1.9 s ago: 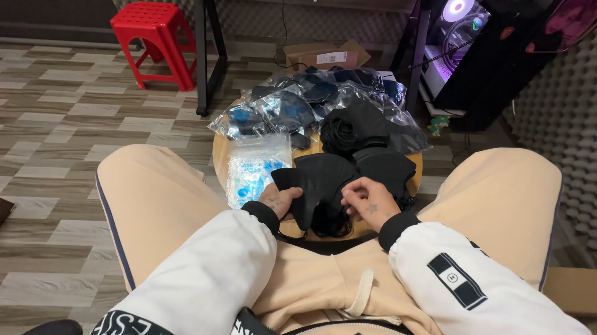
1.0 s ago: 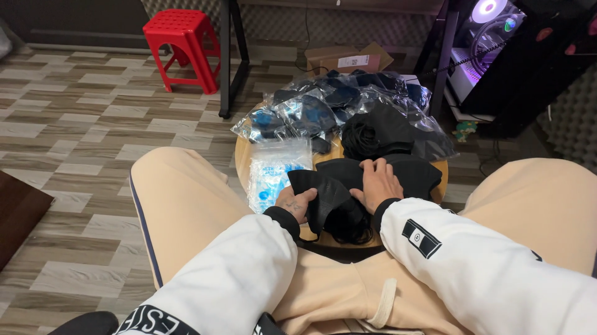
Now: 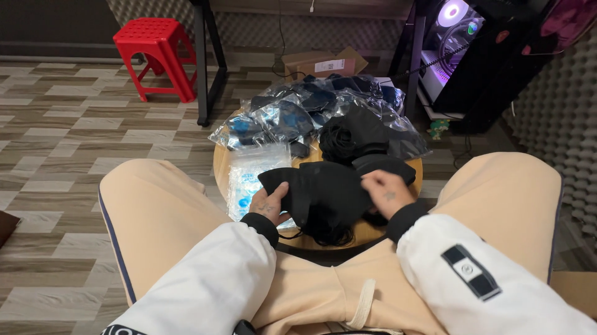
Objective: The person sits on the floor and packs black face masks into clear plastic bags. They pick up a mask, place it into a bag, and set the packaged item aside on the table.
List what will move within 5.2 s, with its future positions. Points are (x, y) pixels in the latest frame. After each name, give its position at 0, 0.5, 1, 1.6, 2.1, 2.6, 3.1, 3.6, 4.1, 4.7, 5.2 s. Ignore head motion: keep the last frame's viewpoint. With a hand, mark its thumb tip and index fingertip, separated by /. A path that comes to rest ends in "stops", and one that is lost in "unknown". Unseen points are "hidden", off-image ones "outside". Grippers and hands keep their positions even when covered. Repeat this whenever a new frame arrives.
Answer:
stack of black face masks: (291, 191) (315, 206) (323, 205) (326, 207) (305, 202) (298, 200) (299, 199) (289, 192) (311, 203) (316, 204) (319, 202)
black face mask: (334, 191) (323, 200) hidden hidden hidden hidden hidden hidden hidden hidden hidden
black face mask: hidden hidden hidden hidden (387, 176) (387, 176) (387, 176) (337, 186) (317, 199) hidden hidden
left hand: (288, 183)/(281, 186) (296, 169)/(304, 190) (317, 176)/(312, 186) (306, 170)/(326, 172) (294, 187)/(286, 192) (284, 185)/(277, 186) (286, 184)/(279, 184) (280, 178)/(279, 181) (310, 181)/(312, 192) (302, 168)/(318, 173) (293, 166)/(311, 164)
right hand: (362, 182)/(359, 179) (343, 197)/(346, 197) (340, 195)/(336, 196) (342, 194)/(336, 200) (345, 202)/(340, 199) (338, 198)/(337, 193) (334, 192)/(335, 180) (366, 175)/(363, 169) (339, 186)/(342, 185) (334, 189)/(331, 190) (334, 188)/(328, 194)

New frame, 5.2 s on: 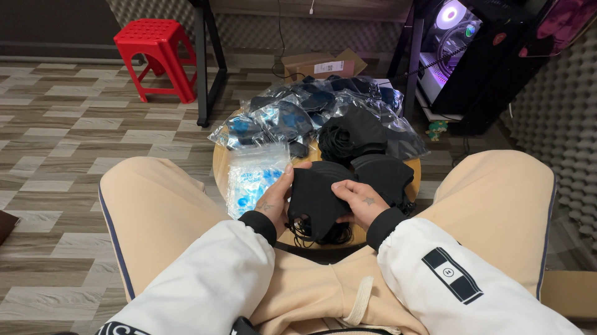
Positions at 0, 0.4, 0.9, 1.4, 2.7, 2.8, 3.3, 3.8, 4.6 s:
stack of black face masks: (318, 199) (310, 200) (295, 197) (296, 197) (310, 199) (311, 199) (313, 197) (315, 194) (307, 199)
black face mask: hidden (387, 175) (387, 175) (387, 175) (317, 192) (317, 192) hidden hidden hidden
left hand: (292, 163)/(310, 162) (297, 183)/(290, 189) (280, 179)/(271, 185) (282, 179)/(273, 184) (305, 174)/(306, 181) (307, 175)/(310, 185) (300, 170)/(293, 182) (284, 162)/(296, 158) (294, 178)/(288, 183)
right hand: (333, 185)/(327, 192) (336, 192)/(333, 192) (330, 199)/(330, 192) (338, 192)/(341, 181) (327, 174)/(325, 169) (327, 172)/(328, 167) (332, 174)/(335, 174) (332, 178)/(328, 180) (350, 187)/(348, 185)

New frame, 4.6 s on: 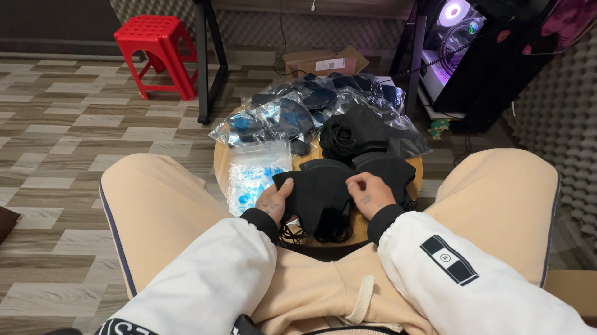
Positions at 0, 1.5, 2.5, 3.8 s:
black face mask: (388, 173) (330, 189) hidden hidden
left hand: (295, 175)/(289, 180) (286, 172)/(281, 176) (311, 164)/(307, 171) (292, 177)/(285, 184)
right hand: (351, 184)/(349, 183) (350, 181)/(344, 175) (334, 181)/(331, 184) (342, 196)/(342, 195)

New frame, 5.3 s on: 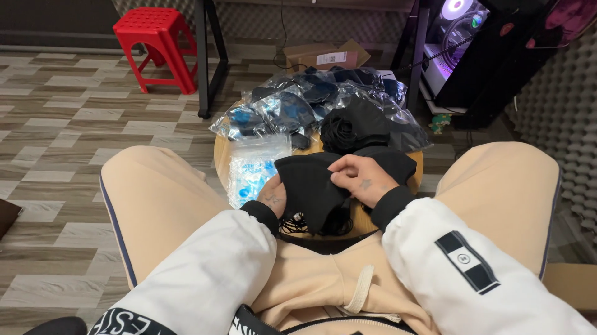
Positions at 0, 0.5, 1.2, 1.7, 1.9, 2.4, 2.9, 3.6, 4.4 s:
stack of black face masks: (304, 193) (316, 192) (318, 188) (320, 191) (311, 190) (300, 186) (300, 186) (295, 184) (309, 189)
black face mask: hidden hidden hidden hidden (391, 168) (391, 168) (391, 168) (339, 169) (315, 183)
left hand: (297, 163)/(294, 169) (301, 151)/(302, 174) (286, 155)/(303, 150) (322, 171)/(321, 178) (298, 176)/(294, 181) (289, 172)/(281, 174) (289, 170)/(282, 172) (287, 169)/(279, 171) (303, 167)/(303, 168)
right hand: (332, 179)/(330, 173) (341, 173)/(344, 172) (337, 173)/(333, 177) (335, 173)/(335, 174) (341, 176)/(340, 176) (341, 190)/(341, 185) (340, 191)/(341, 181) (359, 157)/(358, 154) (338, 170)/(342, 169)

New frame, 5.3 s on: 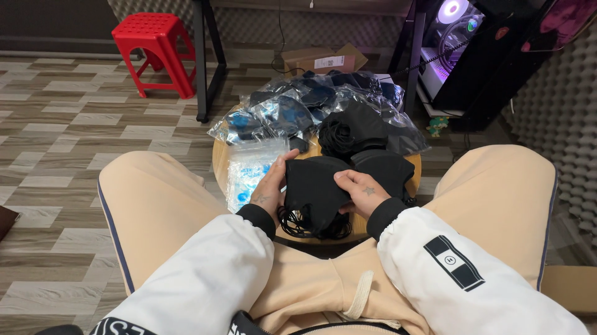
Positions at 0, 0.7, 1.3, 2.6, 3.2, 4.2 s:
stack of black face masks: (314, 191) (315, 194) (297, 188) (291, 183) (312, 192) (316, 193)
black face mask: hidden (389, 170) (389, 170) (338, 182) (318, 188) hidden
left hand: (282, 158)/(295, 150) (307, 172)/(299, 180) (287, 170)/(278, 176) (278, 167)/(276, 171) (308, 169)/(307, 176) (290, 153)/(314, 155)
right hand: (335, 174)/(330, 181) (332, 172)/(329, 179) (340, 190)/(341, 184) (358, 169)/(358, 165) (335, 176)/(339, 175) (332, 175)/(327, 183)

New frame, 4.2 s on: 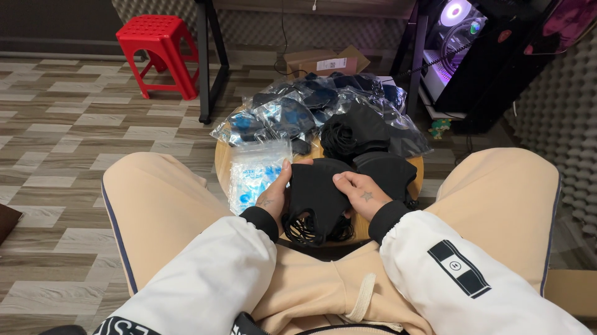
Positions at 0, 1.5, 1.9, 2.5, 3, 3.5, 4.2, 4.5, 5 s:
stack of black face masks: (317, 195) (300, 188) (299, 189) (296, 185) (314, 193) (317, 194) (316, 193) (318, 195) (300, 190)
black face mask: (389, 174) (389, 174) (338, 175) (341, 183) (319, 187) hidden hidden hidden hidden
left hand: (292, 155)/(316, 157) (291, 171)/(281, 177) (292, 171)/(282, 177) (288, 168)/(283, 173) (307, 173)/(310, 179) (314, 168)/(307, 178) (290, 158)/(309, 160) (306, 177)/(300, 182) (289, 172)/(277, 178)
right hand: (334, 177)/(329, 185) (348, 185)/(349, 177) (356, 168)/(356, 163) (363, 173)/(362, 168) (339, 179)/(345, 175) (336, 178)/(341, 176) (333, 178)/(329, 185) (332, 176)/(331, 182) (339, 192)/(337, 188)

